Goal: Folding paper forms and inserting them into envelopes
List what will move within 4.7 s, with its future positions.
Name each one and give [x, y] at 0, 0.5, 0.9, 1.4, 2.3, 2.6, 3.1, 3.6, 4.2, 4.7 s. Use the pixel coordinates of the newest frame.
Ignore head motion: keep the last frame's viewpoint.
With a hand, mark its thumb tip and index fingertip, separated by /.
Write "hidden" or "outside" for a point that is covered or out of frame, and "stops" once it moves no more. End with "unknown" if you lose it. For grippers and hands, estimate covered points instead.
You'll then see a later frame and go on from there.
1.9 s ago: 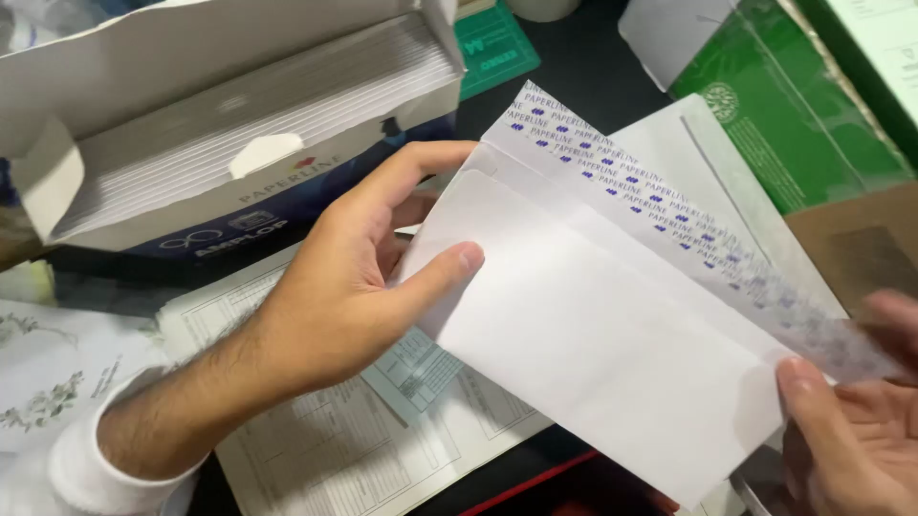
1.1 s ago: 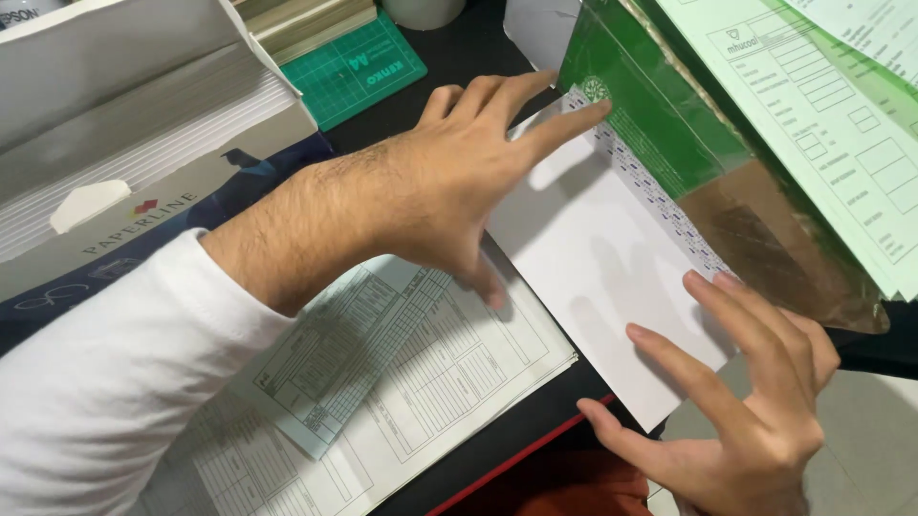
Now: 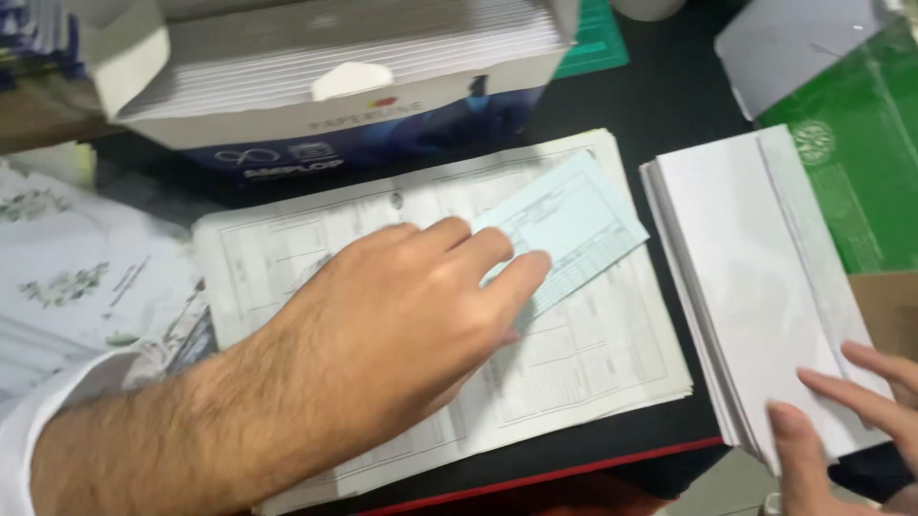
light blue paper form: [545, 251] [470, 282] [441, 283] [421, 310] [502, 300] [473, 313] [550, 268] [467, 321] [465, 314] [434, 292]
left hand: [483, 320]/[498, 297] [437, 373]/[401, 274] [356, 291]/[355, 255] [350, 290]/[346, 262] [363, 392]/[395, 249] [352, 458]/[397, 287] [353, 336]/[298, 280] [278, 383]/[303, 325] [336, 278]/[328, 217] [383, 368]/[399, 252]
right hand: [784, 401]/[806, 371] [504, 352]/[509, 353] [555, 334]/[551, 338] [501, 335]/[544, 255] [605, 354]/[629, 329] [523, 395]/[545, 372] [619, 332]/[623, 317] unknown

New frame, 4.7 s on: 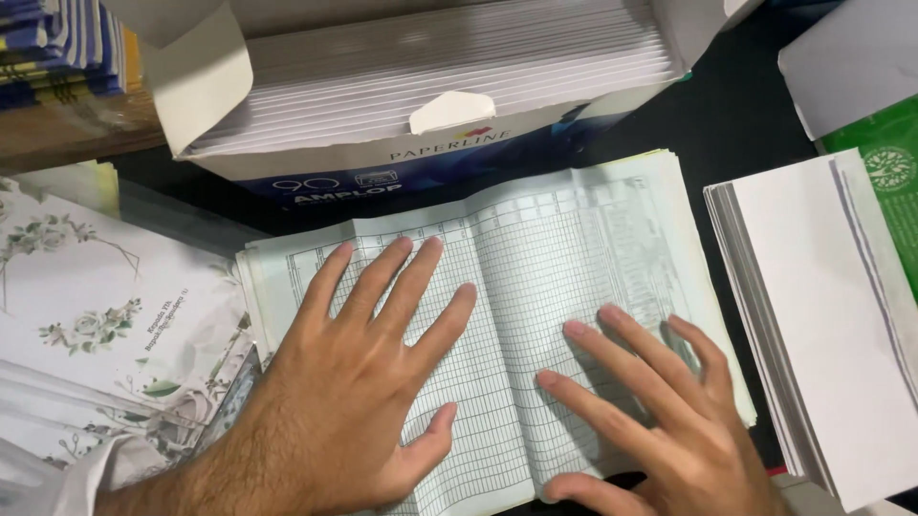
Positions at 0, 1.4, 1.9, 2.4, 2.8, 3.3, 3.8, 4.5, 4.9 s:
light blue paper form: [509, 337] [503, 347] [510, 384] [497, 376] [505, 363] [492, 359] [499, 357] [494, 352] [484, 351]
left hand: [452, 418]/[471, 295] [392, 302]/[403, 236] [615, 282]/[637, 224] [658, 223]/[673, 164] [575, 390]/[580, 253] [426, 406]/[398, 251] [397, 456]/[444, 295] [399, 487]/[370, 256] [396, 485]/[372, 250]
right hand: [551, 480]/[549, 379] [566, 503]/[576, 359] [550, 502]/[580, 375] [557, 510]/[579, 369] [555, 509]/[578, 383] [552, 502]/[572, 388] [566, 450]/[578, 370] [571, 403]/[607, 322] [476, 448]/[467, 329]

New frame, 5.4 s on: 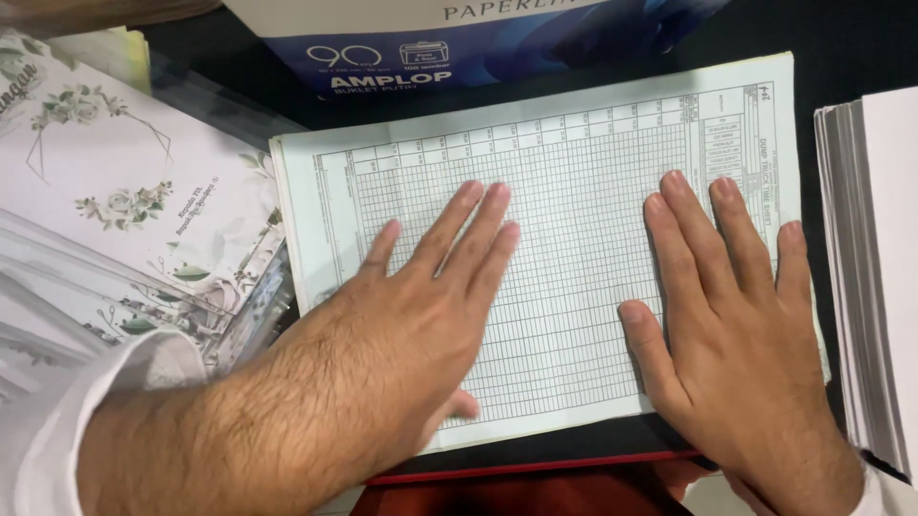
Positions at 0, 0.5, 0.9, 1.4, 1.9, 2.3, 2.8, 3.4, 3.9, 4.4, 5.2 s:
white envelope: hidden hidden hidden hidden hidden hidden outside [808, 289] [733, 311] [711, 310] [706, 308]
left hand: [471, 430]/[503, 229] [460, 432]/[424, 223] [443, 430]/[422, 220] [435, 453]/[429, 226] outside outside unknown
right hand: [629, 308]/[656, 202] [643, 301]/[664, 206] [645, 316]/[647, 256] [584, 365]/[597, 272] [574, 371]/[601, 283] [563, 353]/[599, 271] [566, 354]/[604, 270] [784, 345]/[760, 311] [778, 353]/[742, 283] [789, 353]/[789, 251] [808, 368]/[776, 262]

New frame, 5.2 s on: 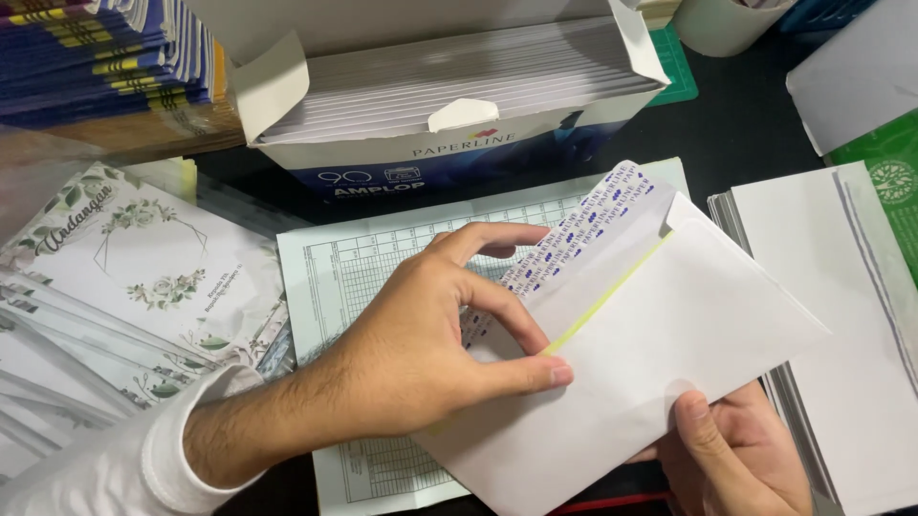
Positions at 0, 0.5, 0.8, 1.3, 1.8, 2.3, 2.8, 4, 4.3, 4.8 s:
white envelope: [624, 358] [737, 369] [787, 374] [863, 396] [849, 341] [842, 343] [812, 294] stops
yellow paper form: [610, 292] [494, 312] [422, 277] [422, 277] [422, 277] [422, 277] [422, 277] [463, 275] [464, 275] [465, 285]
left hand: [565, 373]/[544, 362] [477, 262]/[462, 246] [661, 435]/[633, 253] [664, 315]/[857, 275] [710, 237]/[912, 194] [745, 276]/[841, 218] [535, 318]/[501, 297] [382, 341]/[346, 292] [394, 349]/[335, 233] [357, 336]/[356, 253]

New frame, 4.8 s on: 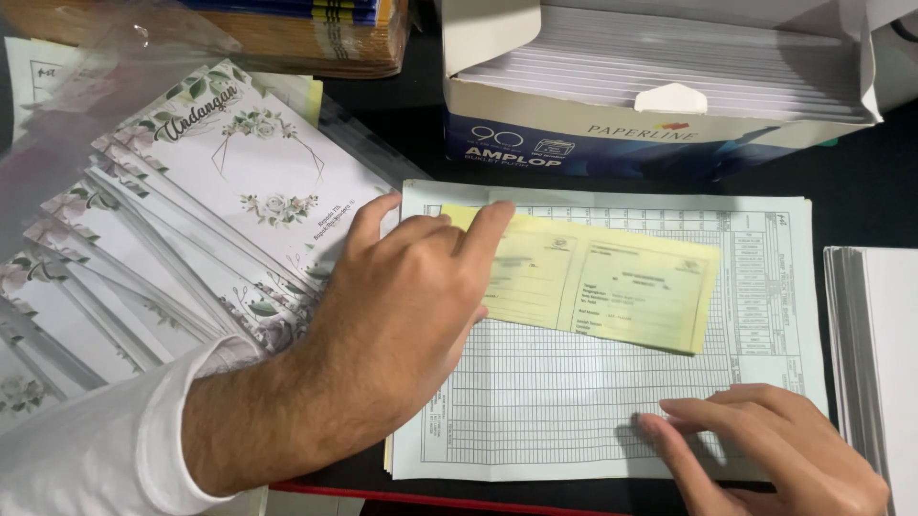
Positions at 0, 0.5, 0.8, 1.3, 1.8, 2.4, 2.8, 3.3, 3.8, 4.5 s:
yellow paper form: [574, 280] [617, 363] [625, 376] [727, 335] [615, 341] [621, 331] [611, 329] [607, 328] [594, 347] [604, 335]
left hand: [467, 306]/[502, 222] [552, 437]/[671, 370] [572, 477]/[642, 274] [542, 349]/[595, 280] [499, 273]/[529, 238] [589, 423]/[602, 277] [543, 378]/[570, 273] [534, 382]/[572, 257] [790, 270]/[813, 179] [773, 272]/[809, 205]
right hand: [643, 408]/[670, 406] [668, 433]/[754, 340] [747, 454]/[752, 463] outside [817, 354]/[874, 323] [684, 410]/[692, 344] [650, 406]/[673, 340] [631, 492]/[682, 340] [634, 482]/[692, 359] [648, 489]/[688, 371]

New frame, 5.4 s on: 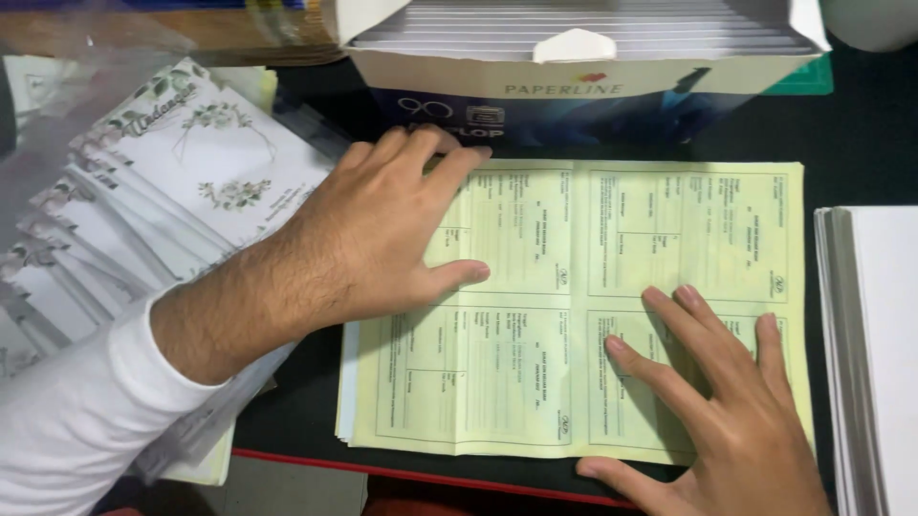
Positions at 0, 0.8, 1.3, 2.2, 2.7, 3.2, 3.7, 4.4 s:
yellow paper form: [574, 301] [556, 313] [569, 308] [580, 294] [580, 286] [576, 297] [575, 314] [553, 309]
left hand: [483, 276]/[480, 149] [462, 265]/[462, 159] [481, 429]/[561, 300] [490, 413]/[546, 264] [487, 423]/[546, 261] [462, 476]/[537, 257] [462, 465]/[504, 247] [457, 460]/[480, 227]
right hand: [580, 475]/[608, 342] [582, 489]/[608, 358] [584, 483]/[607, 356] [686, 454]/[685, 333] [649, 388]/[624, 237] [679, 458]/[660, 197] [690, 464]/[651, 197] [530, 415]/[465, 277]

